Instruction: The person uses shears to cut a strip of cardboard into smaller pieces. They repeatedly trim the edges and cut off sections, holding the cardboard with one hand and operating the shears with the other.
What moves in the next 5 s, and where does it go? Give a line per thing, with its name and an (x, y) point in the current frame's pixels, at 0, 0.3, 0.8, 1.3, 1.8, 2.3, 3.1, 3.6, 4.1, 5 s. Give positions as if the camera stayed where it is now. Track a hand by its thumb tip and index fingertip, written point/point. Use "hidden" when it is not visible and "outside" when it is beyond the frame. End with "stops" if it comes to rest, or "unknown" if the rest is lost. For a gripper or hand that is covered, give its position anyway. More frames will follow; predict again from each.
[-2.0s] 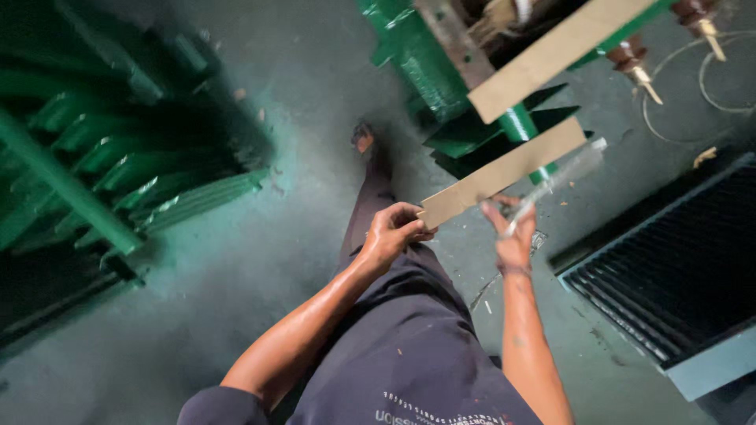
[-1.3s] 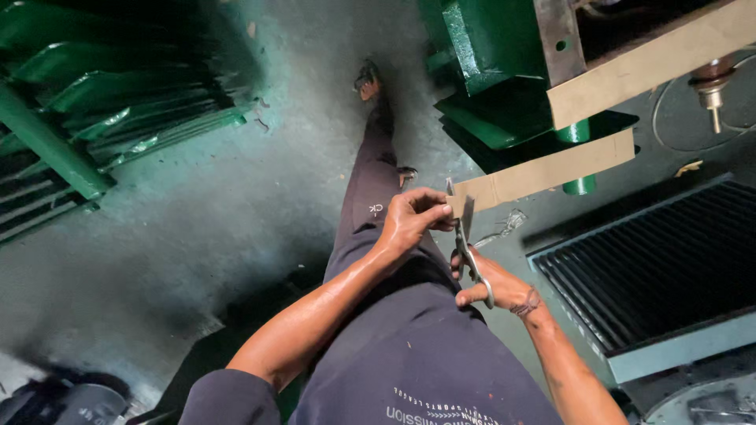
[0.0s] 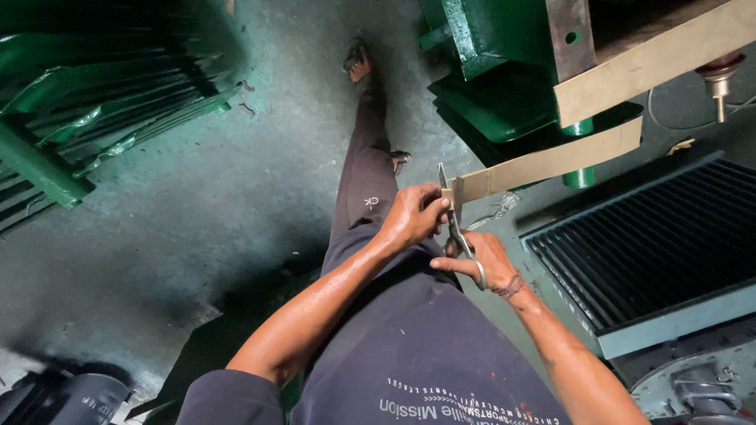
tan cardboard strip: (547, 163) (549, 159) (541, 185) (521, 198) (522, 195) (519, 183) (508, 184) (507, 182) (517, 179) (547, 164)
large metal shears: (455, 227) (454, 229) (451, 290) (427, 294) (423, 282) (427, 275) (426, 278) (427, 273) (417, 284) (449, 244)
left hand: (446, 200)/(449, 205) (446, 204)/(444, 202) (447, 244)/(445, 245) (448, 263)/(443, 264) (451, 257)/(439, 251) (441, 249)/(435, 247) (437, 249)/(427, 248) (434, 248)/(427, 247) (442, 233)/(428, 233) (446, 207)/(442, 217)
right hand: (434, 265)/(454, 255) (435, 273)/(459, 261) (433, 334)/(436, 303) (403, 325)/(406, 301) (399, 303)/(403, 296) (400, 292)/(405, 292) (410, 295)/(406, 286) (415, 287)/(403, 289) (393, 318)/(396, 285) (431, 299)/(427, 267)

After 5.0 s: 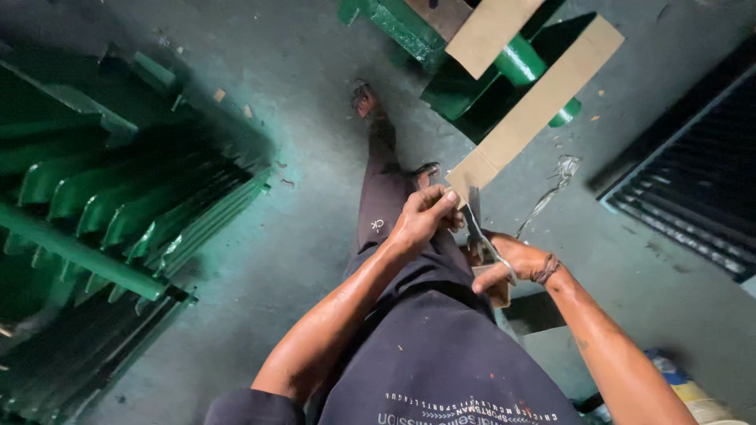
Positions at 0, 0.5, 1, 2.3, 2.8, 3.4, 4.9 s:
tan cardboard strip: (537, 109) (541, 104) (534, 102) (533, 112) (523, 138) (538, 128) (531, 164)
large metal shears: (476, 228) (472, 206) (485, 236) (561, 138) (529, 186) (498, 206) (556, 211)
left hand: (454, 193)/(457, 204) (454, 189)/(455, 198) (453, 187)/(455, 198) (439, 222)/(437, 217) (481, 181)/(485, 153) (507, 181)/(486, 186) (512, 202)/(511, 201)
right hand: (475, 289)/(466, 258) (478, 254)/(490, 237) (505, 302)/(497, 275) (489, 158)/(511, 164) (475, 213)/(495, 221) (490, 240)/(514, 232) (534, 203)/(529, 213)

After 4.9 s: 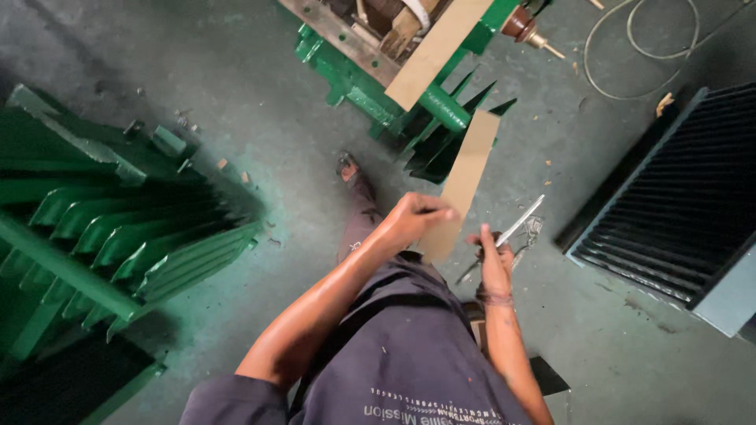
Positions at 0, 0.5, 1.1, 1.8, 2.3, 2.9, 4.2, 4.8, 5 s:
tan cardboard strip: (463, 184) (455, 175) (421, 155) (227, 133) (220, 178) (255, 202) (308, 232) (319, 238) (319, 246)
large metal shears: (502, 238) (460, 221) (409, 196) (349, 167) (349, 169) (329, 240) (361, 266) (361, 267) (363, 275)
left hand: (451, 214)/(454, 218) (429, 176)/(436, 176) (441, 194)/(436, 188) (252, 152)/(260, 156) (217, 187)/(237, 173) (257, 198)/(274, 196) (324, 223)/(311, 227) (338, 224)/(341, 221) (344, 236)/(345, 232)
right hand: (483, 232)/(481, 243) (436, 217)/(448, 204) (415, 180)/(432, 169) (337, 213)/(353, 202) (286, 225)/(319, 199) (319, 310)/(343, 269) (342, 325)/(362, 276) (330, 310)/(351, 295) (340, 311)/(358, 294)

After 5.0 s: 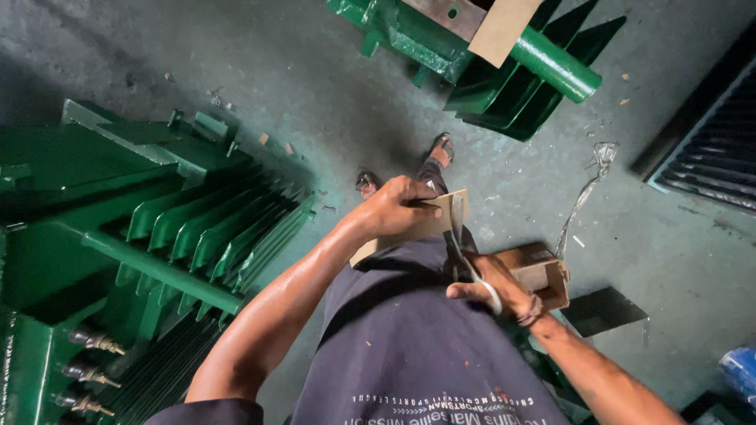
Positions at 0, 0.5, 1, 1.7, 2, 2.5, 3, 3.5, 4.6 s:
tan cardboard strip: (413, 229) (416, 234) (410, 234) (405, 245) (388, 239) (335, 224) (350, 169) (256, 204) (311, 211)
large metal shears: (461, 250) (461, 252) (459, 247) (456, 247) (440, 228) (449, 154) hidden hidden (385, 252)
left hand: (440, 215)/(437, 210) (443, 220)/(442, 217) (442, 217)/(433, 218) (438, 234)/(445, 227) (420, 223)/(420, 220) (377, 197)/(387, 184) (344, 196)/(359, 187) (280, 219)/(293, 177) (346, 235)/(356, 208)
right hand: (448, 292)/(455, 268) (442, 295)/(454, 280) (435, 287)/(447, 271) (444, 288)/(450, 271) (421, 280)/(441, 272) (392, 196)/(403, 166) unknown

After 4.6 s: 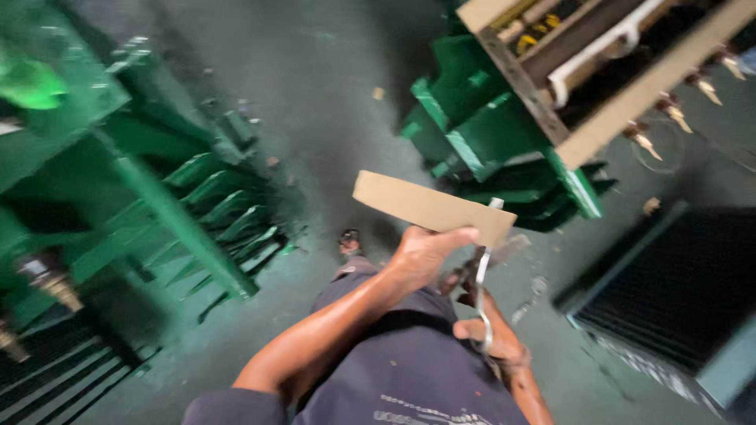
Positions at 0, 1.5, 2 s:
tan cardboard strip: (433, 209) (419, 226) (421, 232)
large metal shears: (483, 262) (472, 283) (473, 280)
left hand: (468, 234)/(471, 220) (467, 251)/(469, 251) (462, 250)/(464, 251)
right hand: (456, 332)/(448, 283) (459, 313)/(448, 308) (453, 304)/(449, 305)

